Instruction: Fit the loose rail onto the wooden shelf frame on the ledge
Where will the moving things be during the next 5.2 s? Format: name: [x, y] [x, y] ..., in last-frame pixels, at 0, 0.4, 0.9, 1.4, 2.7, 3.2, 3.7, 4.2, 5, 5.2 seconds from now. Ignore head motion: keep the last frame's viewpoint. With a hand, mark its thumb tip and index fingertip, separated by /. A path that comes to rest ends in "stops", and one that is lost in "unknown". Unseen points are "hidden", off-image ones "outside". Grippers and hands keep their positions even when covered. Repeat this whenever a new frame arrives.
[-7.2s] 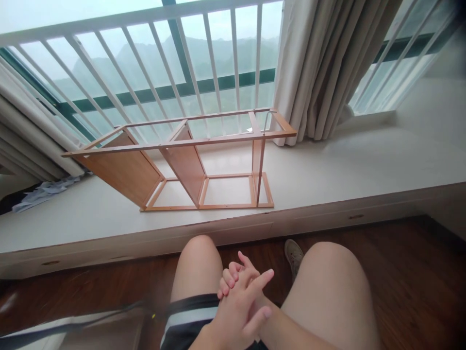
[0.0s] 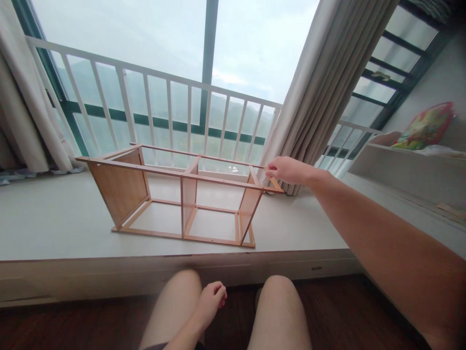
right hand: [268, 174]/[273, 179] [275, 177]/[276, 180] [274, 176]/[274, 180] [270, 176]/[271, 180] [275, 176]/[274, 179] [273, 178]/[274, 180] [273, 177]/[274, 182] [266, 178]/[263, 180] [266, 177]/[258, 176] [266, 177]/[258, 176]

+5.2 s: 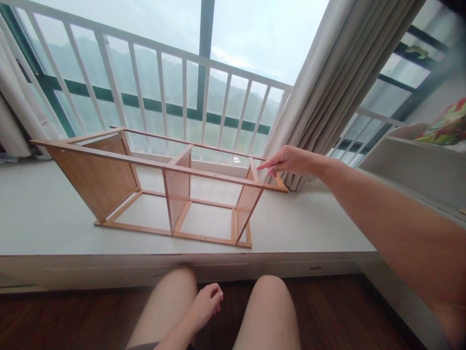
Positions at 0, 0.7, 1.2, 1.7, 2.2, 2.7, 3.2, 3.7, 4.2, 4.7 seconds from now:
right hand: [267, 172]/[258, 170] [266, 174]/[267, 176] [266, 174]/[269, 176] [267, 174]/[271, 179] [265, 175]/[273, 179] [264, 162]/[289, 177] [259, 175]/[271, 183] [267, 170]/[272, 182] [260, 169]/[270, 175] [269, 176]/[266, 176]

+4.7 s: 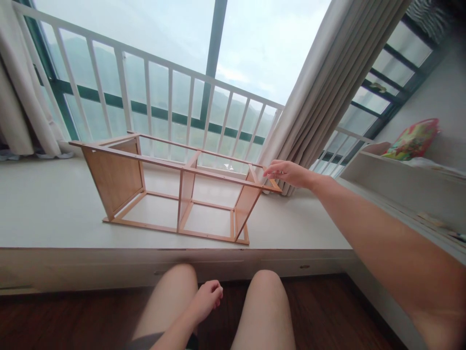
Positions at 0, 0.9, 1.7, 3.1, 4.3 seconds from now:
right hand: [268, 178]/[265, 179] [266, 177]/[268, 180] [263, 175]/[273, 185] [263, 177]/[267, 180] [263, 178]/[270, 182]

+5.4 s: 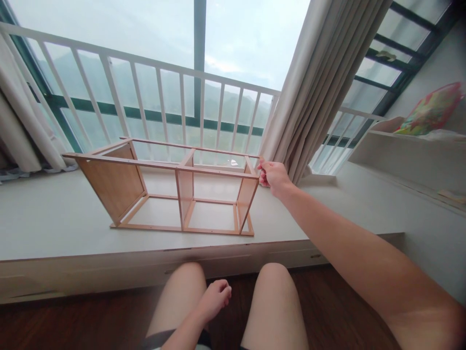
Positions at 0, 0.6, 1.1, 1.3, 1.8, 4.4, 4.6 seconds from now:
wooden shelf frame: [183, 191] [183, 191] [183, 191] [183, 191] [183, 191] [206, 204] [206, 203]
left hand: [230, 290]/[229, 298] [228, 291]/[228, 299] [226, 287]/[226, 293] [220, 277]/[218, 286] [195, 232]/[194, 232] unknown
right hand: [260, 160]/[260, 169] [271, 149]/[270, 159] [280, 218]/[273, 219] [269, 236]/[265, 241] [246, 233]/[244, 231] [243, 240]/[240, 249] [244, 236]/[237, 238]

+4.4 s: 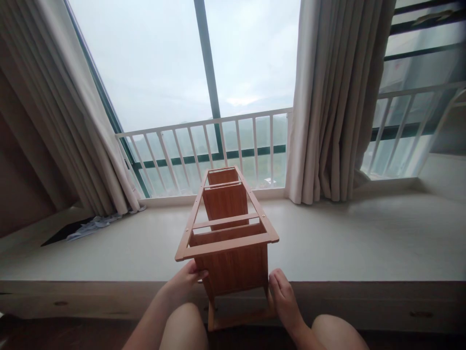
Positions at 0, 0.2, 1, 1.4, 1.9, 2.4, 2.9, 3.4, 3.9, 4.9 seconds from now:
wooden shelf frame: [227, 233] [225, 233] [211, 233] [215, 236] [230, 223] [232, 219] [235, 215] [239, 221] [248, 221] [248, 221]
right hand: [272, 275]/[271, 287] [273, 269]/[268, 272] [235, 296]/[237, 314] [228, 311]/[229, 330] [221, 302]/[225, 317] [270, 238]/[264, 243] [260, 233]/[257, 242] [254, 246]/[253, 258] [261, 248]/[261, 258] [219, 306]/[223, 313]

